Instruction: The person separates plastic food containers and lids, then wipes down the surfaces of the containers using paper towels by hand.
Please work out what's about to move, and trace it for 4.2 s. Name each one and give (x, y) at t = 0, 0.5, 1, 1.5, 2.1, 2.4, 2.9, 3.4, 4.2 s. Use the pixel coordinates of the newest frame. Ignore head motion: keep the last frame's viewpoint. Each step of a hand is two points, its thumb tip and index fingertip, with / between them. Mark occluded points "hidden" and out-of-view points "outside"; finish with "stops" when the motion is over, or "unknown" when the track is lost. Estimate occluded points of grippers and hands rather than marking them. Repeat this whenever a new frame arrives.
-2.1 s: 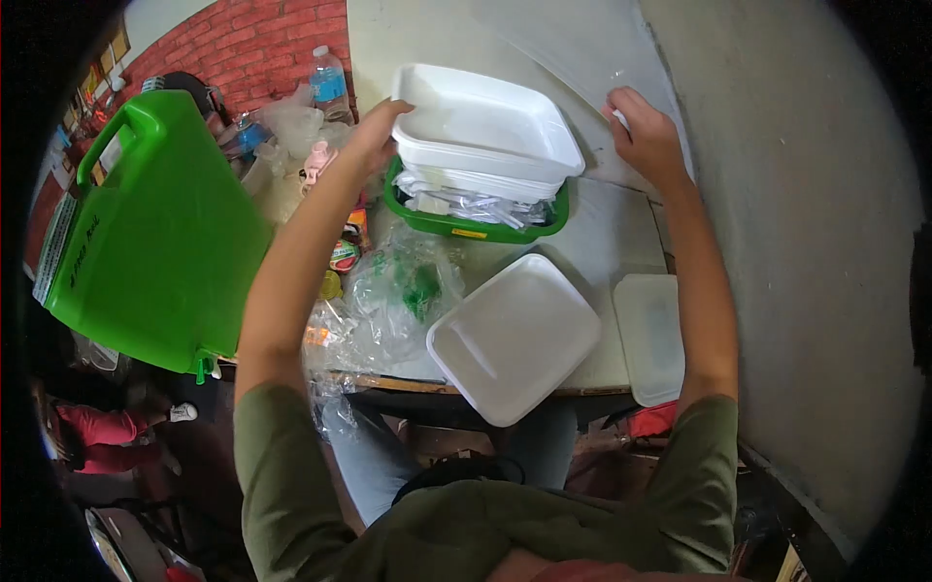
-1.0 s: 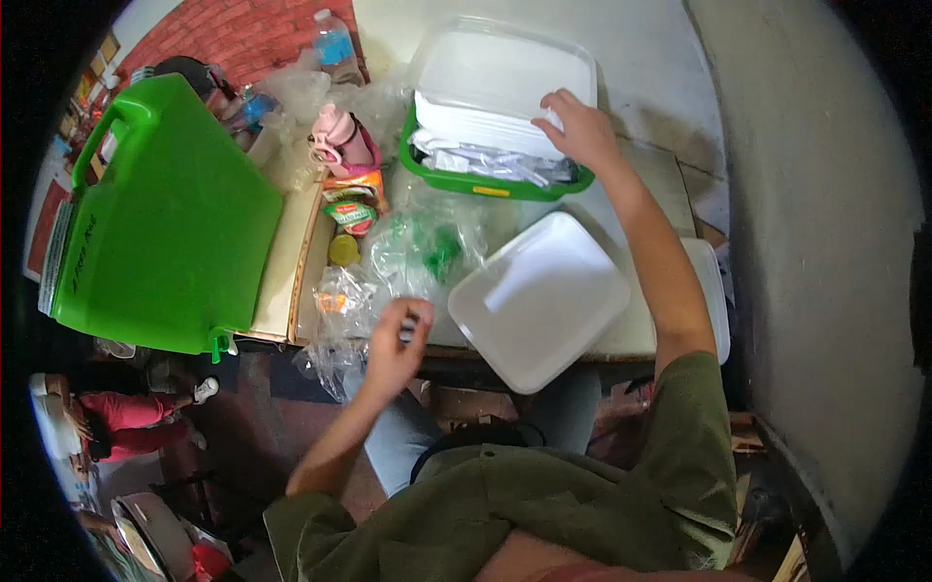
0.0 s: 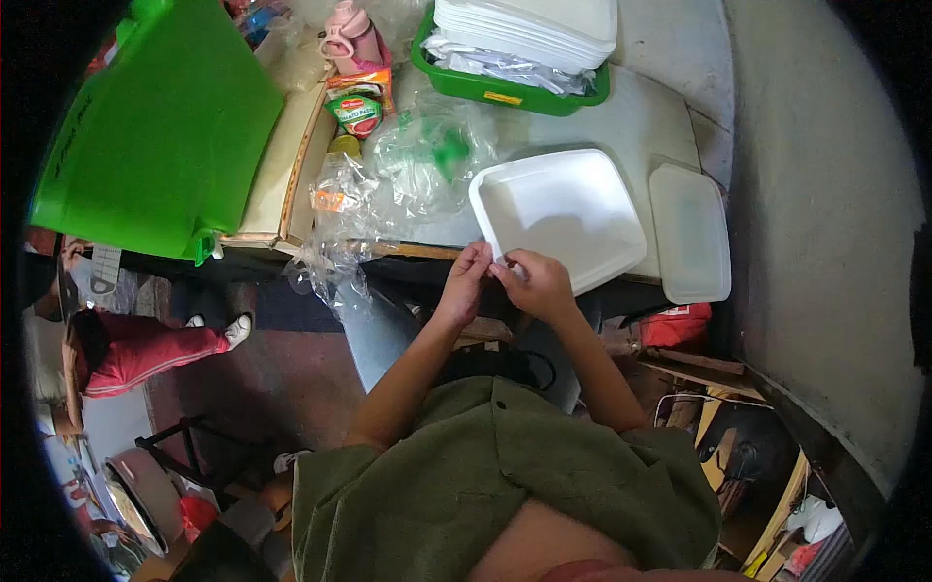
white plastic food container: (559, 221) (580, 217) (578, 220) (641, 202) (524, 226) (524, 236) (524, 255) (540, 260) (532, 248)
white plastic food container: hidden (561, 224) (555, 226) (543, 221) hidden hidden hidden (522, 202) (522, 202)
crumpled white paper towel: (517, 271) (568, 262) (556, 264) (678, 264) (604, 204) (509, 168) (564, 168) (583, 216) (552, 224)
left hand: (484, 248)/(493, 249) (531, 233)/(529, 230) (522, 239)/(513, 226) (483, 237)/(457, 209) (450, 261)/(425, 230) (448, 268)/(426, 236) (466, 276)/(437, 239) (480, 280)/(449, 236) (467, 278)/(440, 240)
right hand: (503, 266)/(511, 264) (551, 250)/(553, 249) (544, 255)/(551, 253) (653, 242)/(657, 242) (561, 239)/(592, 188) (542, 244)/(548, 192) (541, 201)/(539, 172) (542, 228)/(548, 193) (547, 256)/(545, 224)

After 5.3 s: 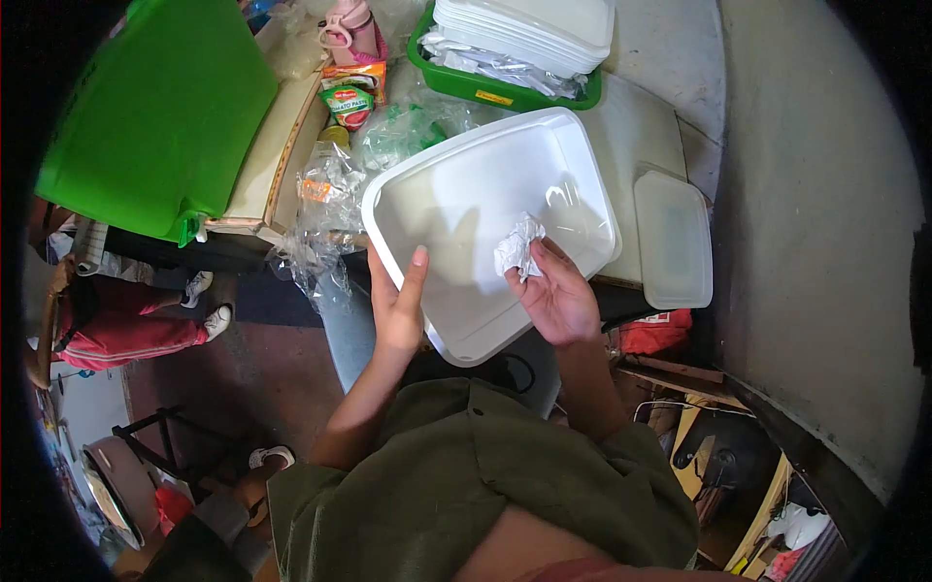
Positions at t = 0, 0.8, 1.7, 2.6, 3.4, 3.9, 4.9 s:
white plastic food container: (491, 233) (249, 393) (274, 348) (270, 354) (274, 353) (273, 345) (438, 253)
crumpled white paper towel: (518, 249) (348, 191) hidden hidden hidden hidden hidden
flat white paper towel: hidden hidden hidden hidden hidden (440, 141) (445, 190)
left hand: (419, 253)/(392, 223) (202, 437)/(174, 398) (202, 387)/(190, 365) (202, 396)/(191, 373) (204, 396)/(194, 372) (198, 393)/(193, 372) (349, 288)/(335, 256)
right hand: (542, 248)/(529, 230) (358, 200)/(348, 189) (442, 157)/(438, 153) (415, 173)/(414, 167) (395, 173)/(401, 166) (434, 127)/(436, 128) (419, 261)/(439, 190)

